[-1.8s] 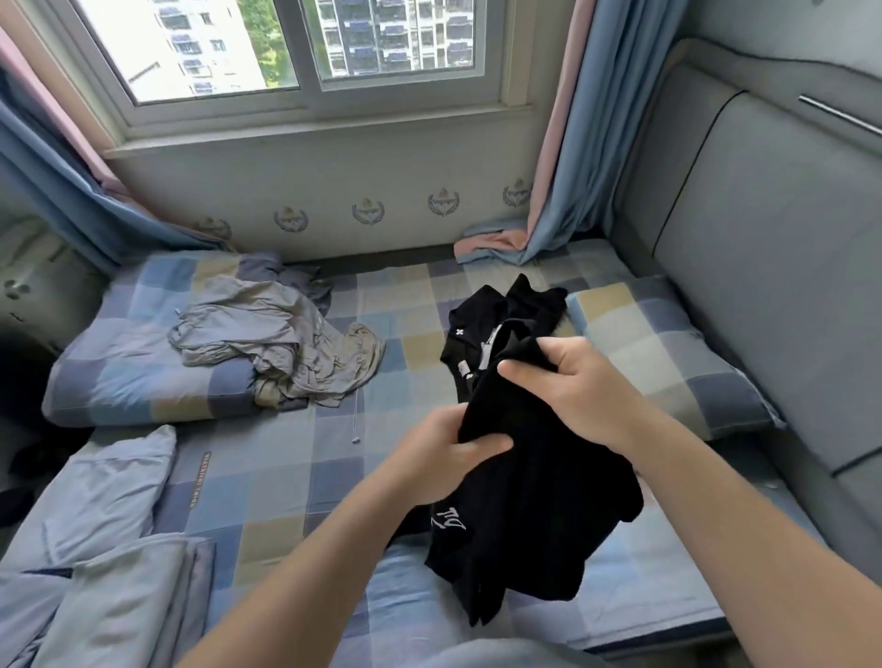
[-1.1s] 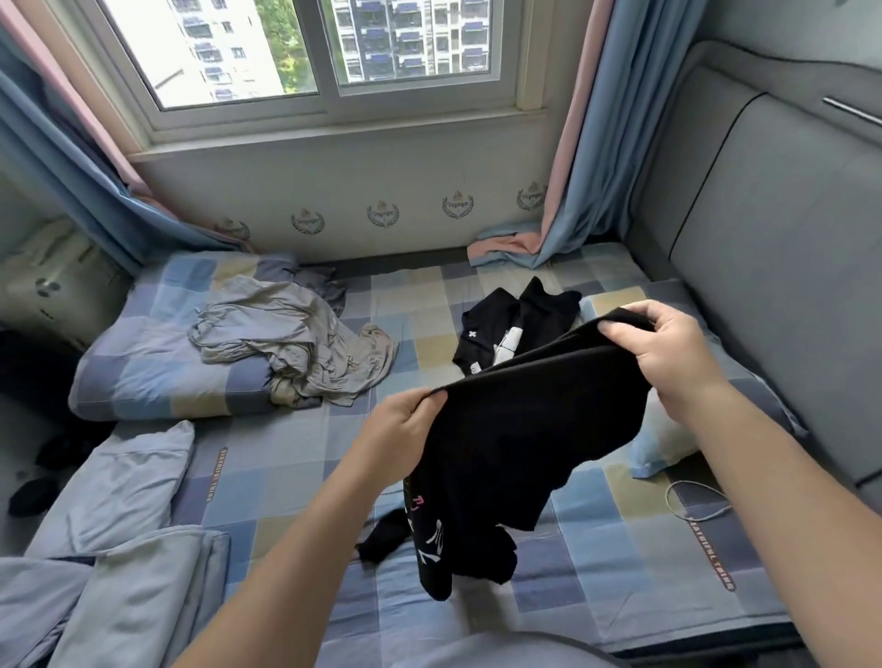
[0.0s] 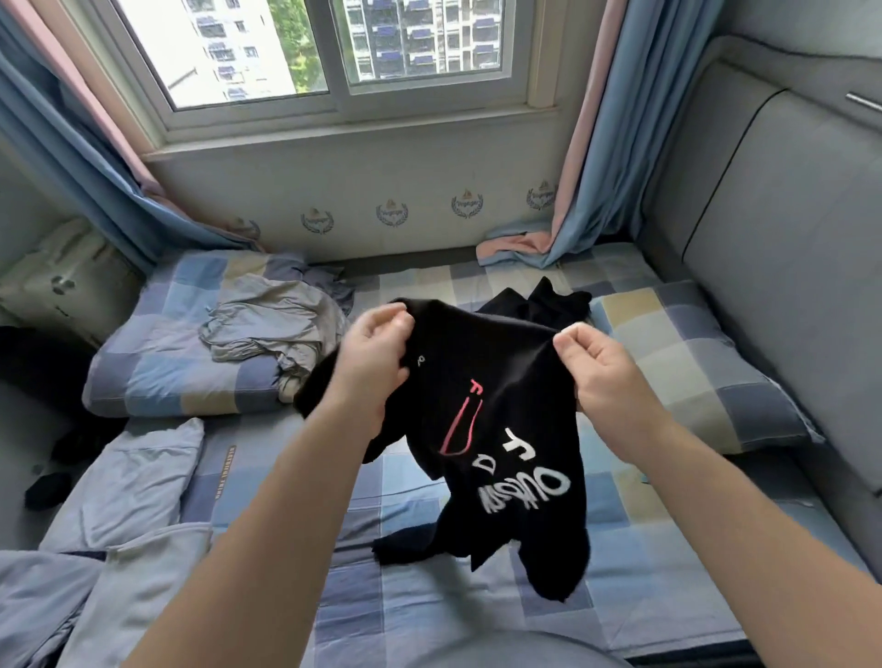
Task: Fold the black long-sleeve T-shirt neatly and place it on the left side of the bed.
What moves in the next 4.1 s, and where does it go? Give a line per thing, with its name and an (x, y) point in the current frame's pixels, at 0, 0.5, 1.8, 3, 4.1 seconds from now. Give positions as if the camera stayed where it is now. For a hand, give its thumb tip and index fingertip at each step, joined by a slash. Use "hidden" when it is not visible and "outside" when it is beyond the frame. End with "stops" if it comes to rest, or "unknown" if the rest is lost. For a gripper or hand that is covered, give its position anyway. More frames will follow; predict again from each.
black long-sleeve T-shirt: (489, 427) (555, 451) (578, 457) (477, 447) (534, 425)
left hand: (410, 314)/(416, 312) (477, 372)/(469, 400) (572, 446)/(563, 454) (429, 295)/(449, 328) (457, 324)/(470, 346)
right hand: (554, 335)/(555, 368) (616, 276)/(611, 300) (568, 288)/(546, 286) (587, 334)/(588, 326) (601, 270)/(599, 284)

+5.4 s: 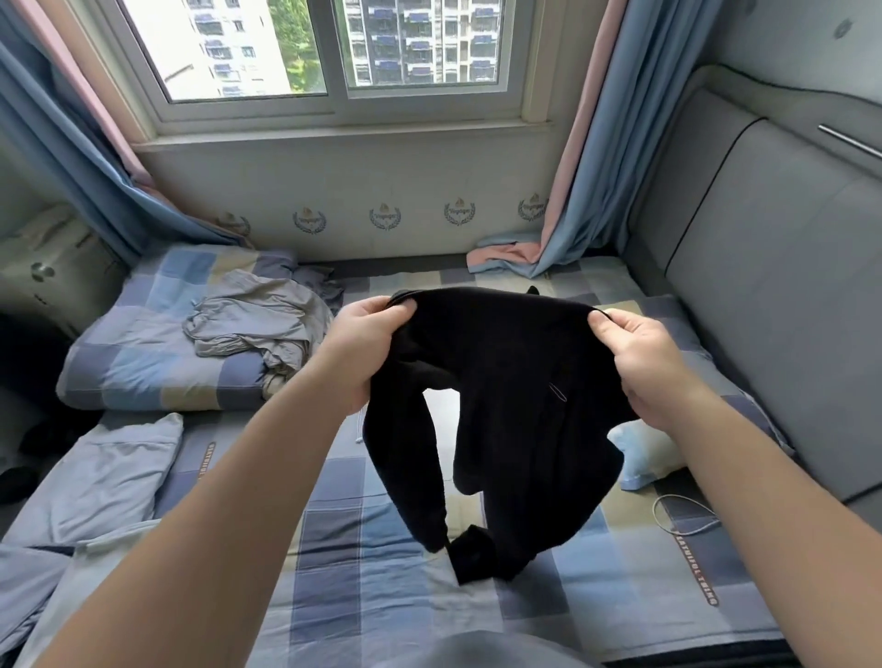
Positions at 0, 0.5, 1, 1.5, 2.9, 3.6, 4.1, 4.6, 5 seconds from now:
black long-sleeve T-shirt: (510, 420) (530, 423) (475, 439) (441, 458) (317, 290) (239, 443) outside outside (350, 506)
left hand: (413, 306)/(424, 309) (532, 384)/(518, 386) (421, 313)/(439, 320) (374, 323)/(396, 324) (158, 169)/(208, 180) (52, 262)/(51, 275) (32, 473)/(55, 528) (25, 494)/(27, 531) (235, 351)/(231, 362)
right hand: (588, 315)/(565, 325) (568, 241)/(545, 249) (513, 373)/(514, 383) (503, 411)/(505, 421) (463, 100)/(458, 127) (387, 236)/(368, 244) (463, 436)/(456, 442) (560, 461)/(555, 473) (448, 331)/(452, 350)

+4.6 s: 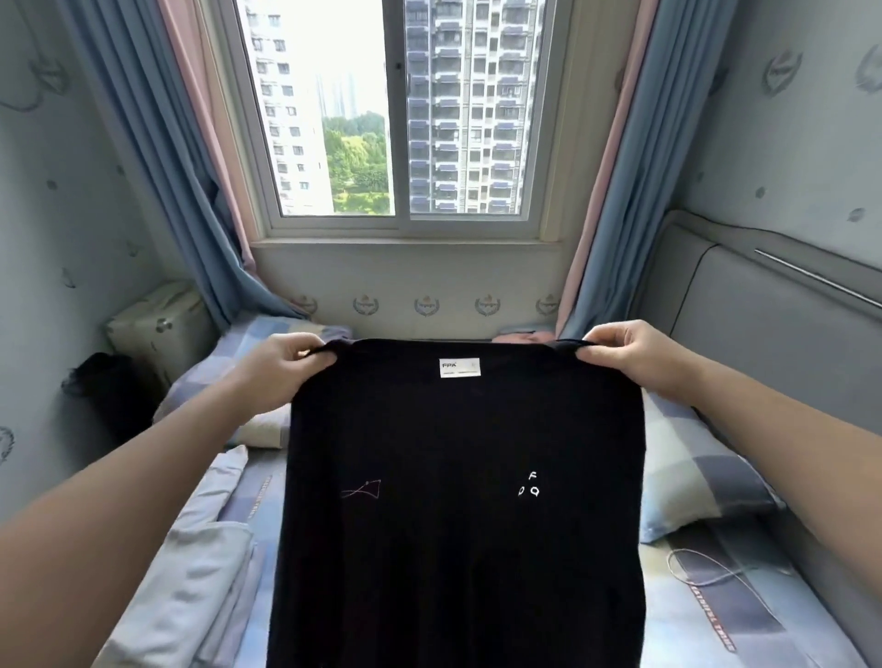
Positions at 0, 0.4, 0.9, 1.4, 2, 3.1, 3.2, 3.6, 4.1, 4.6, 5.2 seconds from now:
black long-sleeve T-shirt: (462, 530) (432, 457) (401, 499) (402, 521) (402, 542) (401, 552) (403, 555) (405, 553) (410, 545) (412, 542) (467, 518)
left hand: (333, 357)/(335, 371) (355, 357)/(352, 363) (385, 427)/(373, 417) (391, 554)/(387, 533) outside/(357, 632) outside outside outside outside (483, 594)/(479, 571) (567, 531)/(556, 515)
right hand: (576, 354)/(575, 363) (499, 352)/(501, 365) (448, 425)/(455, 419) (456, 547)/(468, 529) (459, 666)/(461, 632) outside outside outside outside (529, 592)/(548, 580) (622, 514)/(629, 526)

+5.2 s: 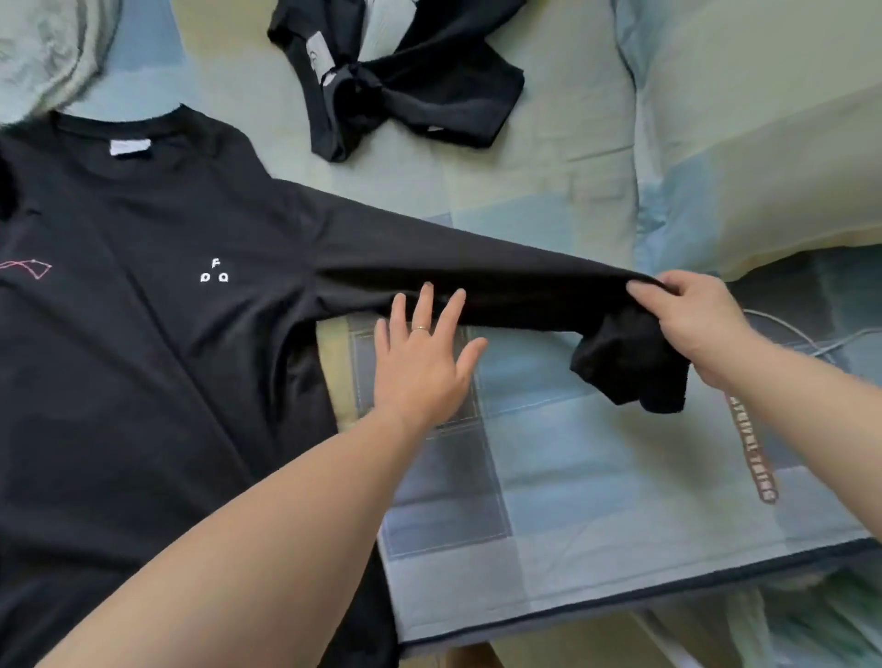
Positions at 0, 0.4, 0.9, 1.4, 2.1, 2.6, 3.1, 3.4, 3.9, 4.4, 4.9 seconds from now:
black long-sleeve T-shirt: (152, 399) (259, 342) (288, 334) (157, 372) (96, 422) (102, 444) (62, 479) (68, 492) outside outside outside
left hand: (478, 338)/(458, 291) (500, 328)/(488, 269) (520, 337)/(519, 336) (418, 314)/(394, 268) (246, 546)/(238, 529) (257, 660)/(268, 613) outside/(136, 660) outside outside outside outside
right hand: (629, 279)/(637, 306) (666, 283)/(670, 274) (747, 254)/(742, 231) (505, 334)/(506, 292) (325, 511)/(352, 486) (369, 556)/(391, 556) outside/(225, 660) (248, 666)/(242, 658) outside outside outside

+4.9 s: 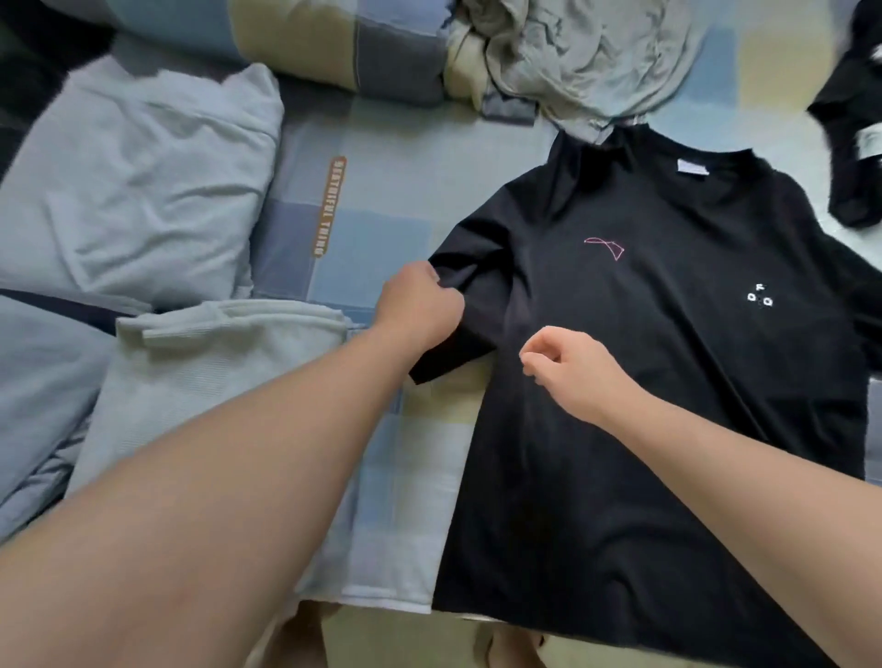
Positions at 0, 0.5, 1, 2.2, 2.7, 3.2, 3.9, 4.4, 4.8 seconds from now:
black long-sleeve T-shirt: (668, 379) (494, 284) (494, 281) (616, 336) (566, 319) (575, 346) (663, 383) (661, 375) (668, 383)
left hand: (436, 298)/(437, 297) (110, 84)/(128, 71) (184, 178)/(153, 183) (281, 131)/(271, 134) (65, 120)/(76, 125) (145, 176)/(157, 165) (503, 560)/(498, 517) (462, 594)/(465, 586) (425, 609)/(436, 621)
right hand: (529, 353)/(520, 361) (355, 237)/(354, 225) (270, 223)/(273, 180) (279, 91)/(261, 130) (193, 143)/(216, 169) (238, 239)/(240, 231) (562, 605)/(580, 537) (553, 620)/(574, 588) (574, 654)/(575, 650)

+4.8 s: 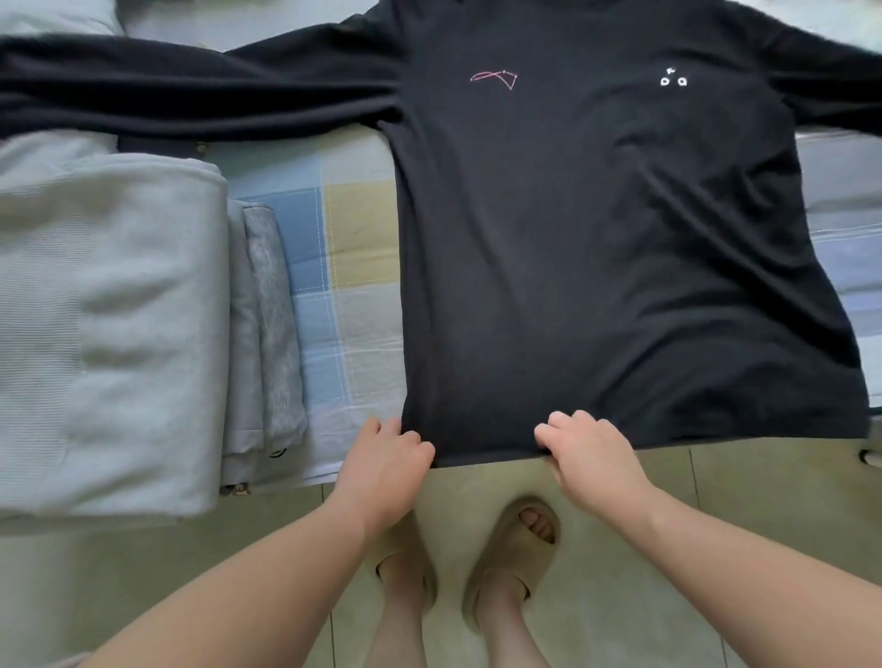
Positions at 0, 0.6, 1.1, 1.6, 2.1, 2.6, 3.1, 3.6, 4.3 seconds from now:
black long-sleeve T-shirt: (606, 207) (600, 213) (600, 213) (519, 131) (578, 156) (582, 235) (573, 253) (566, 264) (596, 146)
left hand: (401, 463)/(413, 469) (431, 378)/(416, 385) (52, 76)/(44, 58) outside outside outside outside outside outside
right hand: (559, 467)/(555, 458) (513, 387)/(513, 352) (189, 86)/(204, 77) outside/(24, 74) outside outside outside outside outside

